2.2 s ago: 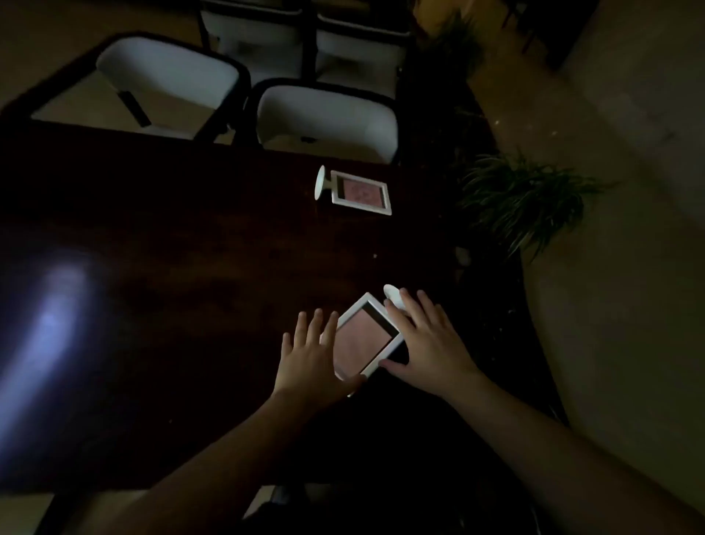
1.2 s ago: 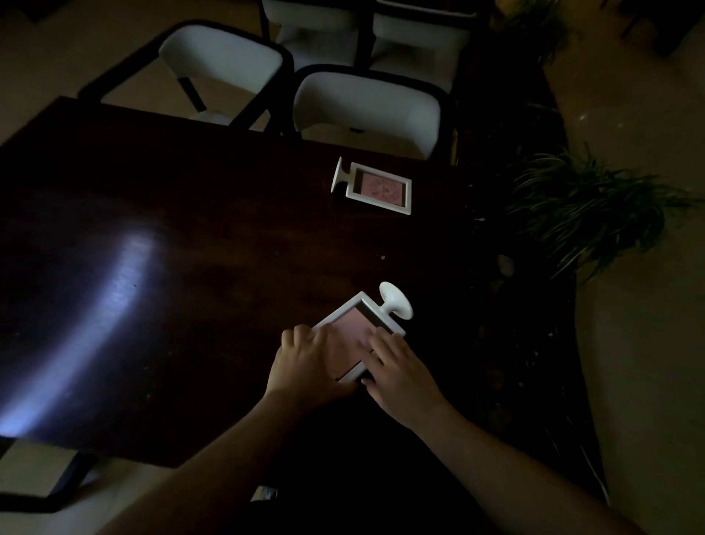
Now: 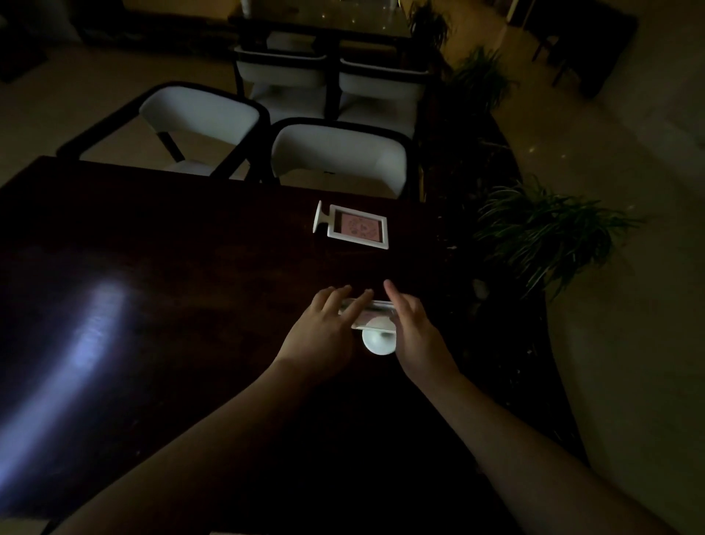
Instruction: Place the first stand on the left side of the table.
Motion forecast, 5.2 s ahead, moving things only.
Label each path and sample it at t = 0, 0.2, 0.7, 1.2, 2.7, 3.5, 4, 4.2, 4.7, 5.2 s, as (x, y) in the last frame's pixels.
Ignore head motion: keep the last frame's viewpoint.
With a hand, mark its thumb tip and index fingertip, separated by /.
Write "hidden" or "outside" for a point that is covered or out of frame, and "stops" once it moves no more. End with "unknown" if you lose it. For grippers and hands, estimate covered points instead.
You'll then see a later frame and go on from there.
white sign stand with pink and green card: (374, 319) (380, 314) (400, 310) (403, 309) (389, 308) (351, 317) (290, 333) (259, 340) (171, 349) (112, 339)
left hand: (355, 335)/(366, 287) (367, 331)/(376, 277) (393, 334)/(397, 271) (394, 334)/(394, 270) (385, 378)/(377, 342) (351, 395)/(338, 356) (293, 417)/(278, 374) (262, 424)/(248, 381) (164, 441)/(157, 392) (109, 429)/(105, 381)
right hand: (391, 327)/(387, 282) (393, 323)/(389, 279) (410, 323)/(424, 270) (410, 322)/(425, 271) (393, 365)/(394, 338) (358, 381)/(355, 350) (300, 403)/(298, 369) (270, 409)/(270, 375) (176, 424)/(183, 386) (118, 414)/(131, 376)

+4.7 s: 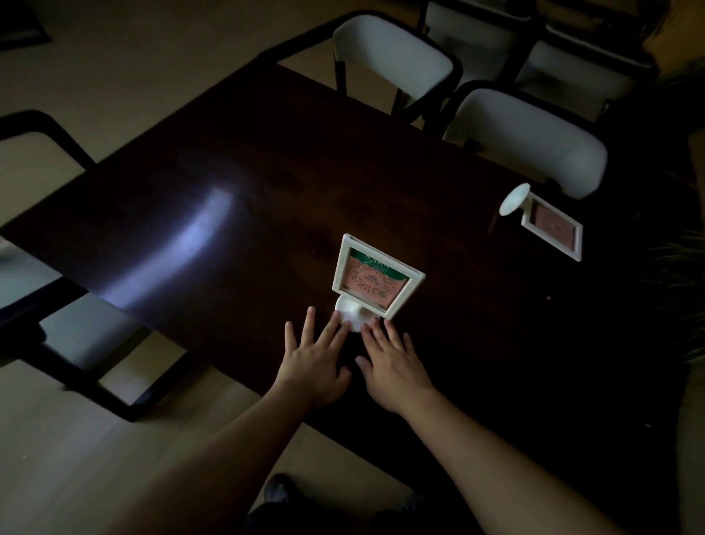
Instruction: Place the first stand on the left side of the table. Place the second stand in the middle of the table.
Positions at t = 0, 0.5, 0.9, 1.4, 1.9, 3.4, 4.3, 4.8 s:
white sign stand with pink and green card: (372, 283) (320, 251) (305, 217) (284, 198) (249, 165) (191, 96) (182, 96) (182, 96)
left hand: (347, 364)/(344, 316) (301, 332)/(302, 287) (293, 295)/(291, 256) (270, 273)/(272, 236) (231, 236)/(238, 207) (176, 163)/(185, 140) (168, 167)/(173, 138) (210, 214)/(220, 181)
right hand: (356, 352)/(363, 320) (310, 322)/(320, 291) (297, 287)/(308, 259) (276, 265)/(288, 240) (237, 232)/(254, 212) (185, 163)/(196, 146) (174, 181)/(189, 160) (226, 222)/(256, 202)

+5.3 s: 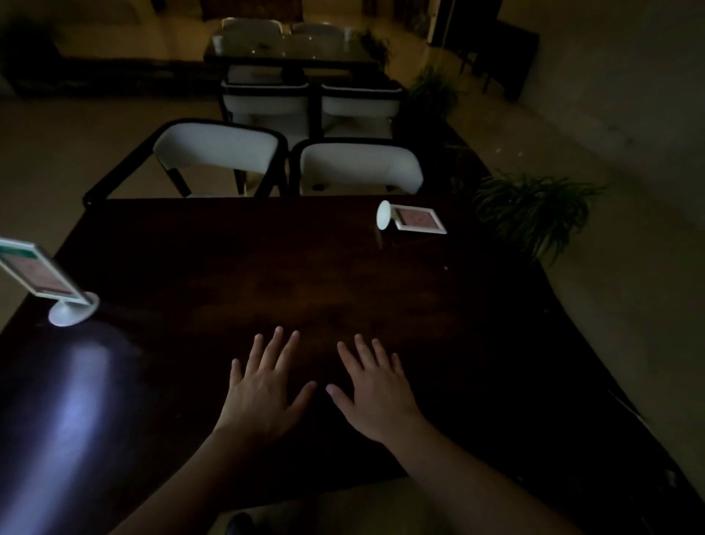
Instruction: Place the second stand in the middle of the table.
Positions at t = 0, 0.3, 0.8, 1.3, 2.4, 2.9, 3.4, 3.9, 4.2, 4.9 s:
white sign stand with pink card: (414, 218) (414, 218) (414, 218) (414, 218) (408, 223) (395, 220) (375, 209) (353, 214) (351, 223) (356, 221)
left hand: (314, 384)/(293, 331) (375, 378)/(357, 321) (397, 316)/(383, 270) (396, 259)/(392, 221) (387, 223)/(393, 200) (370, 229)/(373, 206) (362, 247)/(357, 221) (356, 280)/(350, 251) (359, 289)/(352, 264) (359, 282)/(346, 260)
right hand: (326, 383)/(340, 339) (387, 371)/(400, 326) (423, 299)/(435, 266) (427, 246)/(445, 225) (427, 215)/(438, 216) (424, 203)/(427, 203) (397, 192)/(394, 180) (372, 209)/(361, 182) (367, 219)/(354, 191) (371, 255)/(362, 229)

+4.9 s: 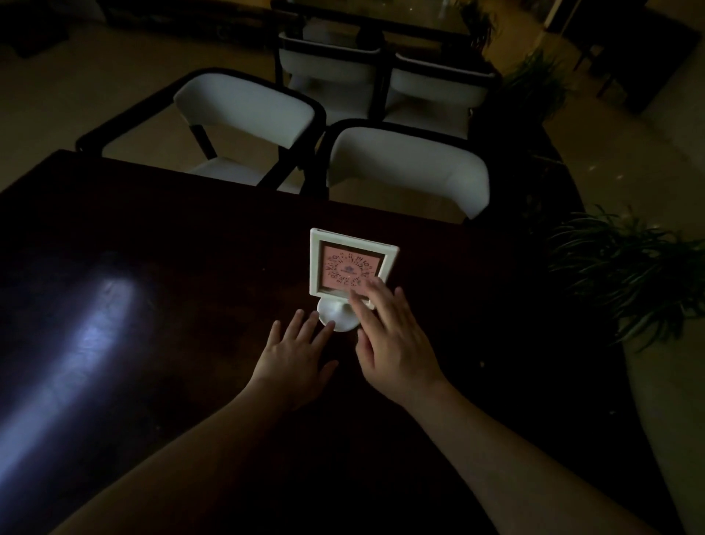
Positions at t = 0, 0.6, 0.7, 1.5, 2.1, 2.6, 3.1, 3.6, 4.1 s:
white sign stand with pink card: (349, 272) (350, 273) (350, 272) (317, 284) (245, 313) (189, 340) (121, 336) (58, 308) (18, 288)
left hand: (337, 360)/(330, 316) (335, 350)/(333, 313) (335, 352)/(333, 314) (302, 375)/(304, 325) (229, 408)/(233, 351) (194, 441)/(192, 381) (127, 437)/(133, 373) (43, 406)/(69, 345) outside/(32, 325)
right hand: (360, 334)/(355, 289) (341, 355)/(351, 317) (337, 356)/(349, 317) (317, 381)/(319, 330) (243, 423)/(250, 363) (204, 454)/(209, 388) (136, 451)/(151, 382) (51, 424)/(80, 360) (0, 405)/(41, 343)

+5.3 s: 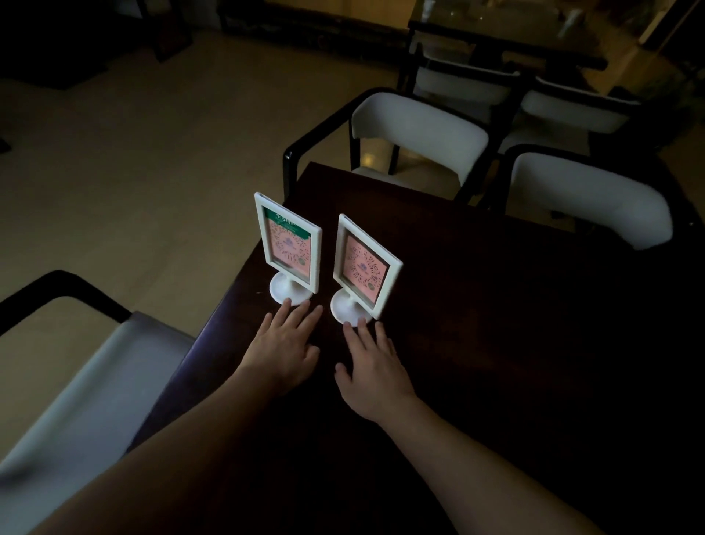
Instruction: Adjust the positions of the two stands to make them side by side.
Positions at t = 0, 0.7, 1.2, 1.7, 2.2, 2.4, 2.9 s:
left hand: (313, 345)/(319, 302) (285, 239)/(296, 193) (288, 217)/(312, 199) (288, 215)/(303, 211) (293, 220)/(309, 217) stops
right hand: (338, 362)/(348, 318) (372, 255)/(368, 238) (358, 237)/(367, 230) (365, 239)/(362, 235) (369, 243)/(364, 239) stops

